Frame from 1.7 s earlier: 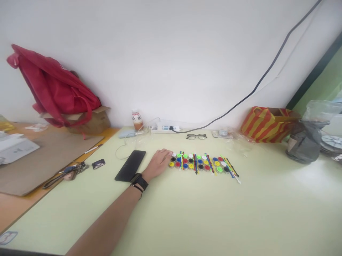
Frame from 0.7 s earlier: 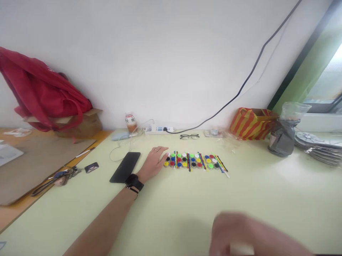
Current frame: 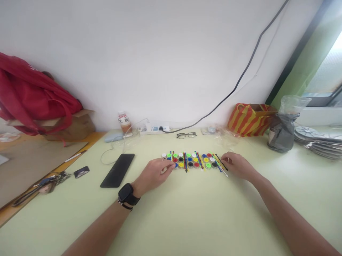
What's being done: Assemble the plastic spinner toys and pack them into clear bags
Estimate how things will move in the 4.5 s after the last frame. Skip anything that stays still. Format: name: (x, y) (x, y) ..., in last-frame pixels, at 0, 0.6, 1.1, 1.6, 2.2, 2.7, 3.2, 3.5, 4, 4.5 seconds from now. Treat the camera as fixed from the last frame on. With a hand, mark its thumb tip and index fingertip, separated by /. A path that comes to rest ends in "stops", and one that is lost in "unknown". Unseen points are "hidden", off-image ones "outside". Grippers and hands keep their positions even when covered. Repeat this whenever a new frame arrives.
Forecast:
black plastic stick: (222, 162) (225, 153) (220, 162) (216, 166) (208, 174) (195, 179) (195, 181) stops
black plastic disc: (214, 164) (214, 164) (215, 165) (193, 183) stops
left hand: (173, 166)/(175, 168) (177, 170)/(178, 173) (180, 172)/(180, 177) (187, 185)/(189, 173) (191, 187)/(195, 177) (187, 182)/(191, 182) (185, 187)/(194, 185) (188, 194)/(193, 189) (188, 178)/(192, 172) (186, 174)/(190, 170)
right hand: (224, 162)/(222, 164) (227, 157)/(224, 155) (217, 164)/(219, 168) (198, 180)/(196, 183) (203, 167)/(203, 170) (197, 175)/(200, 174) (196, 180)/(198, 180) (197, 181)/(199, 184) (203, 171)/(212, 186) (197, 188)/(192, 186)

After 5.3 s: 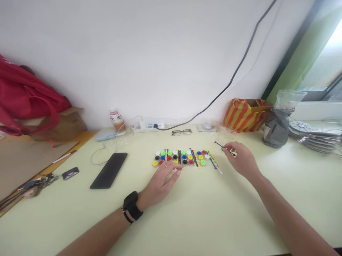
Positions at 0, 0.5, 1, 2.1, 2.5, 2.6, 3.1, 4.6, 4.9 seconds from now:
black plastic stick: (221, 146) hidden hidden (225, 157) stops
green plastic stick: (212, 159) (212, 159) (211, 159) (201, 166) (186, 179) (184, 180) hidden (186, 188) (185, 183)
green plastic disc: (203, 163) (203, 163) (203, 163) (202, 167) (186, 181) (186, 183) (182, 176) (190, 187) (186, 177)
left hand: (179, 172)/(183, 170) (180, 174)/(184, 171) (181, 175)/(185, 172) (182, 179)/(185, 172) (189, 185)/(192, 184) (189, 186)/(190, 184) (176, 164)/(185, 173) (190, 193)/(192, 189) (186, 182)/(185, 177)
right hand: (224, 151)/(224, 152) (213, 155)/(210, 154) (211, 154)/(210, 157) (204, 169)/(203, 170) (191, 184)/(187, 185) (194, 180)/(189, 185) (206, 163)/(206, 171) (196, 180)/(192, 173) (200, 176)/(194, 163)

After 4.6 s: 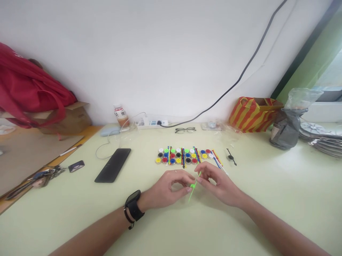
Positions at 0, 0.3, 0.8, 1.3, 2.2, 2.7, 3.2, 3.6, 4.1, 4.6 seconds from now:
green plastic stick: (193, 188) (191, 182) (192, 177) (191, 183) (193, 181) (196, 175) hidden hidden hidden hidden
green plastic disc: (193, 186) (189, 175) (190, 176) (191, 177) (191, 177) (195, 175) hidden hidden hidden hidden
white plastic stick: (222, 167) (222, 167) (222, 167) (222, 167) (222, 167) (222, 167) (222, 167) (222, 167) (222, 159) (219, 158)
left hand: (193, 191)/(195, 188) (189, 180)/(188, 175) (189, 182)/(188, 176) (190, 182)/(189, 177) (190, 183)/(188, 177) (191, 184)/(191, 171) (190, 183)/(191, 181) (190, 184)/(190, 183) (190, 184)/(190, 185) (191, 184)/(190, 186)
right hand: (199, 178)/(195, 171) (204, 175)/(197, 162) (200, 177)/(206, 183) (200, 179)/(196, 173) (196, 185)/(194, 181) (200, 177)/(199, 177) (228, 154)/(229, 155) (223, 162)/(223, 164) (224, 156)/(224, 158) (222, 159)/(218, 159)

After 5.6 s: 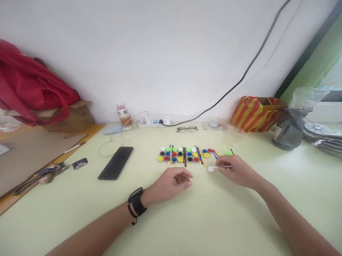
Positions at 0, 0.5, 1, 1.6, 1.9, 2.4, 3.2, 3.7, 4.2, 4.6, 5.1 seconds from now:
white plastic stick: (221, 167) (201, 175) (202, 176) (196, 176) (194, 178) (195, 180) (194, 180) (196, 182) (199, 173) hidden hidden
white plastic disc: (211, 169) (188, 183) (189, 174) (189, 176) (190, 178) (190, 182) (193, 177) (194, 177) (198, 174) hidden hidden
left hand: (192, 185)/(192, 181) (193, 189)/(190, 183) (189, 184)/(195, 174) (193, 181)/(196, 177) (191, 184)/(194, 180) (194, 189)/(197, 184) (192, 182)/(190, 177) (193, 183)/(193, 177) (194, 185)/(194, 172) (192, 183)/(194, 178) (192, 184)/(194, 180)
right hand: (220, 168)/(217, 171) (203, 175)/(199, 181) (201, 174)/(201, 178) (197, 178)/(195, 180) (198, 176)/(198, 176) (199, 174)/(199, 174) (203, 178)/(208, 186) (197, 181)/(198, 181) (200, 174)/(200, 176) (225, 154)/(226, 156) (222, 155)/(221, 157)

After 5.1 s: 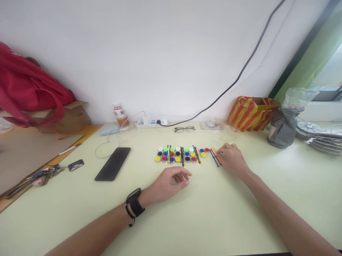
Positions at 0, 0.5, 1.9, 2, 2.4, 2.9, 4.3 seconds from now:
yellow plastic stick: (217, 156) (212, 152) (203, 176) (197, 179) (201, 169) (201, 167) (193, 178)
yellow plastic disc: (204, 154) (204, 154) (194, 181) (189, 185) (186, 180) (180, 166) (188, 181)
left hand: (190, 183)/(192, 179) (190, 183)/(192, 180) (192, 192)/(194, 181) (192, 192)/(193, 185) (191, 187)/(191, 181) (187, 175)/(185, 165) (190, 185)/(194, 181)
right hand: (219, 154)/(218, 157) (216, 157)/(213, 153) (210, 178)/(204, 179) (206, 179)/(198, 182) (203, 172)/(202, 171) (205, 168)/(203, 169) (198, 174)/(197, 175)

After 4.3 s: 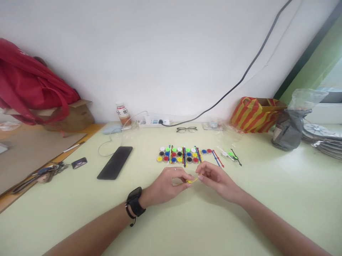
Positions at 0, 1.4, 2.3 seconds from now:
yellow plastic stick: (194, 179) (193, 179) (202, 170)
yellow plastic disc: (190, 181) (192, 178) (202, 170)
left hand: (192, 186)/(195, 182) (192, 183)/(191, 179) (193, 187)/(193, 168)
right hand: (199, 175)/(199, 176) (196, 178)/(199, 183) (204, 170)/(207, 174)

